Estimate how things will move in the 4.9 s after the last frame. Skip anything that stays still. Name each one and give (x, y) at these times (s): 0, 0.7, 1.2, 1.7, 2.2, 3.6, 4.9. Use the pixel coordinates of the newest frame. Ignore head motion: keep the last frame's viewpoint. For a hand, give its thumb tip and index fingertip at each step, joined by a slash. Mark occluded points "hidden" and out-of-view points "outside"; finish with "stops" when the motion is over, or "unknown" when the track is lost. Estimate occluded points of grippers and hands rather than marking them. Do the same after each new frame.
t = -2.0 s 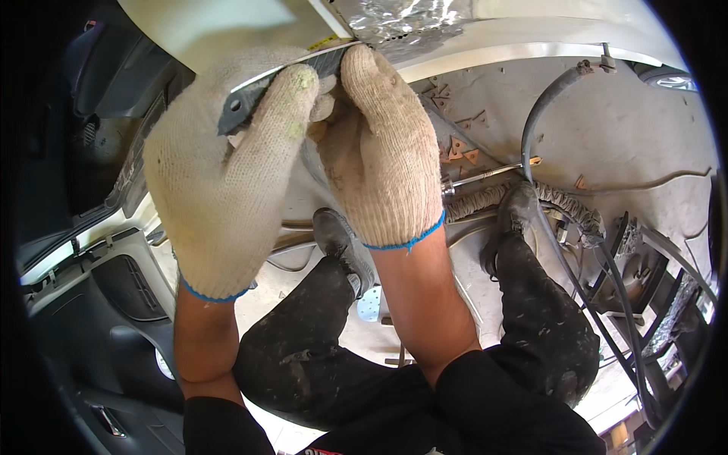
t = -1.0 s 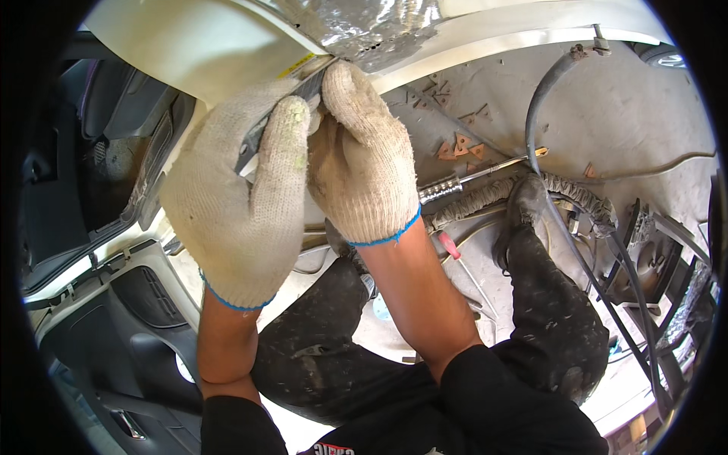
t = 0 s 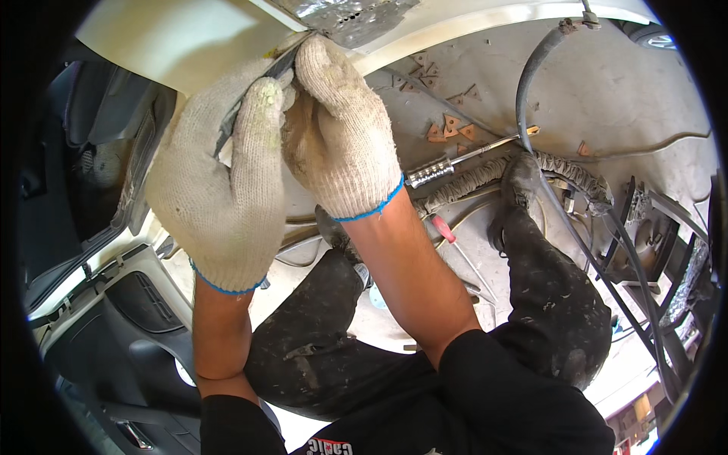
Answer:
dark flat metal scraper blade: (262, 80) (264, 79) (261, 82) (260, 78) (274, 88) (252, 75) (270, 83)
left hand: (268, 93)/(256, 68) (276, 96)/(264, 68) (276, 92)/(262, 64) (279, 99)/(258, 73) (285, 97)/(275, 67) (243, 103)/(228, 82) (279, 91)/(268, 68)
right hand: (323, 45)/(295, 47) (322, 35)/(290, 46) (327, 40)/(289, 47) (326, 42)/(293, 58) (344, 38)/(297, 46) (322, 42)/(284, 52) (328, 42)/(294, 46)

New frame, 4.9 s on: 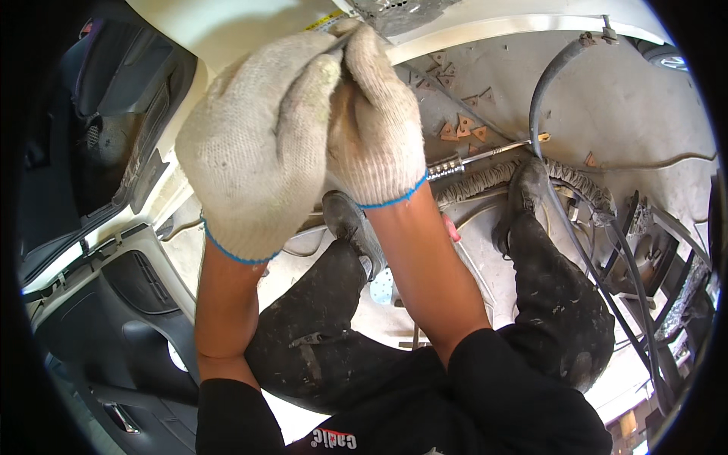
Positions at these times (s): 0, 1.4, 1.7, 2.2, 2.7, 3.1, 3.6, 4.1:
dark flat metal scraper blade: (313, 61) (294, 54) (283, 32) (291, 37) (335, 40) (283, 28) (311, 62) (317, 46)
left hand: (326, 68)/(313, 45) (317, 66)/(302, 40) (314, 42)/(294, 29) (321, 51)/(296, 39) (338, 47)/(309, 27) (304, 44)/(283, 34) (325, 70)/(320, 45) (325, 59)/(318, 37)
right hand: (375, 30)/(340, 29) (368, 29)/(332, 29) (381, 17)/(335, 20) (384, 25)/(332, 27) (423, 31)/(368, 24) (385, 12)/(327, 14) (371, 34)/(332, 39) (384, 26)/(347, 23)

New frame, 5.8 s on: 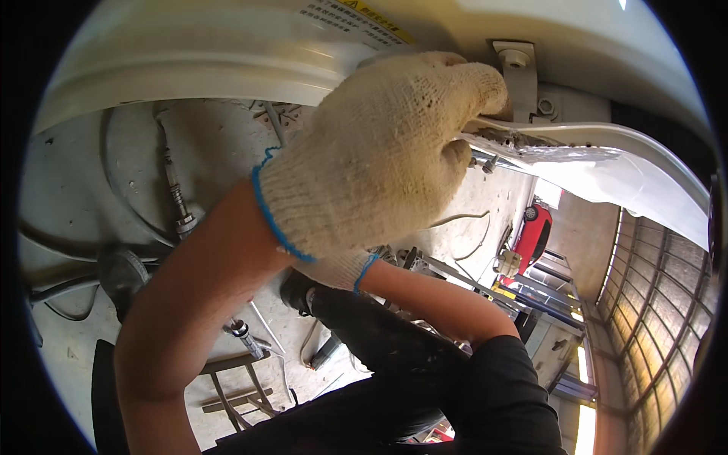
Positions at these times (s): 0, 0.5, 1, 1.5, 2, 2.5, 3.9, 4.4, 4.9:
dark flat metal scraper blade: hidden hidden (393, 288) outside outside (475, 439) (495, 165) (504, 166) (493, 160)
left hand: (463, 137)/(482, 102) (484, 157)/(483, 122) (378, 189)/(355, 156) outside/(468, 451) outside (472, 437)/(466, 431) (481, 157)/(478, 175) (496, 153)/(492, 168) (476, 147)/(470, 161)
right hand: (290, 254)/(280, 240) (294, 243)/(288, 232) (382, 292)/(377, 275) outside outside (476, 453)/(491, 442) (484, 170)/(461, 202) (492, 172)/(459, 185) (483, 171)/(448, 183)

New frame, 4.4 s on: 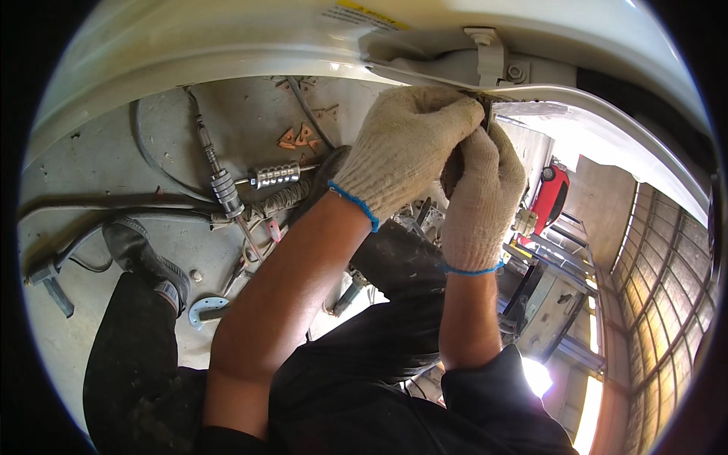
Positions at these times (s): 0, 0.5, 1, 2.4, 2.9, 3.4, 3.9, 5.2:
dark flat metal scraper blade: (486, 118) (477, 114) (479, 111) (460, 105) (449, 111) (455, 108) stops
left hand: (477, 108)/(478, 121) (462, 104)/(461, 115) (466, 105)/(459, 113) (447, 90)/(432, 94) (452, 132)/(426, 145) (458, 127)/(438, 139) stops
right hand: (475, 123)/(450, 134) (468, 123)/(440, 132) (466, 125)/(445, 129) (463, 111)/(436, 113) (469, 114)/(442, 115) (472, 115)/(447, 112) stops

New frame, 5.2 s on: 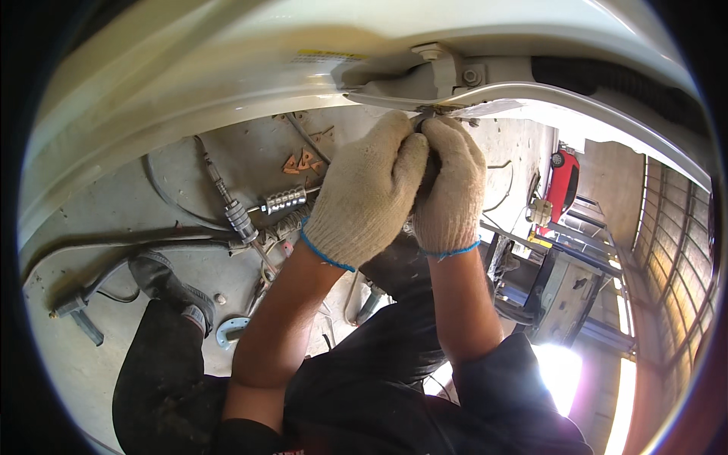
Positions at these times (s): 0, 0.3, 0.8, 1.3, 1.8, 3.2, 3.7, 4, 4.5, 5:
dark flat metal scraper blade: (419, 122) (422, 124) (420, 121) (422, 121) (425, 125) (443, 122) (427, 122) (432, 122) (423, 123) (423, 122)
left hand: (422, 142)/(411, 149) (423, 146)/(414, 153) (423, 137)/(413, 146) (426, 137)/(415, 149) (427, 140)/(417, 150) (432, 141)/(425, 141) (426, 140)/(417, 145) stops
right hand: (435, 127)/(416, 128) (436, 128)/(419, 129) (434, 126)/(417, 127) (435, 127)/(416, 128) (440, 127)/(420, 128) (453, 128)/(436, 125) (435, 128)/(421, 129) (438, 132)/(425, 131) (435, 130)/(424, 129) (439, 124)/(422, 126)

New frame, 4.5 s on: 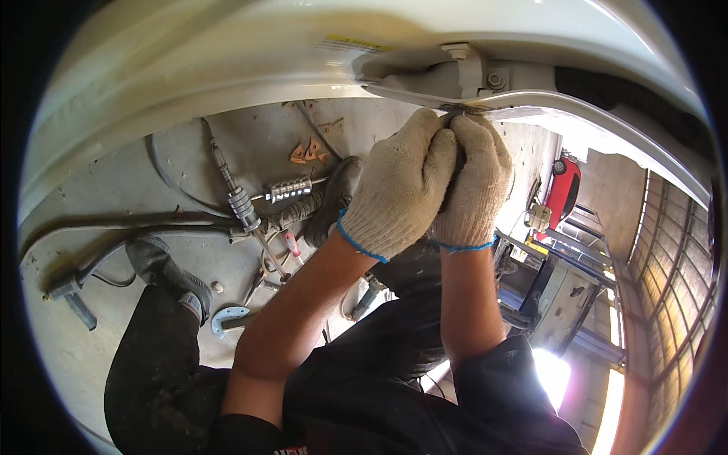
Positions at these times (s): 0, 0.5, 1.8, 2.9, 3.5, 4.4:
dark flat metal scraper blade: (446, 119) (446, 118) (452, 119) (474, 125) (459, 119) (449, 122)
left hand: (447, 135)/(439, 141) (448, 132)/(438, 143) (450, 138)/(441, 136) (462, 140)/(454, 139) (453, 139)/(442, 145) (454, 143)/(439, 147)
right hand: (458, 127)/(446, 125) (461, 122)/(444, 122) (460, 125)/(443, 128) (486, 132)/(468, 124) (472, 124)/(454, 116) (463, 128)/(447, 125)

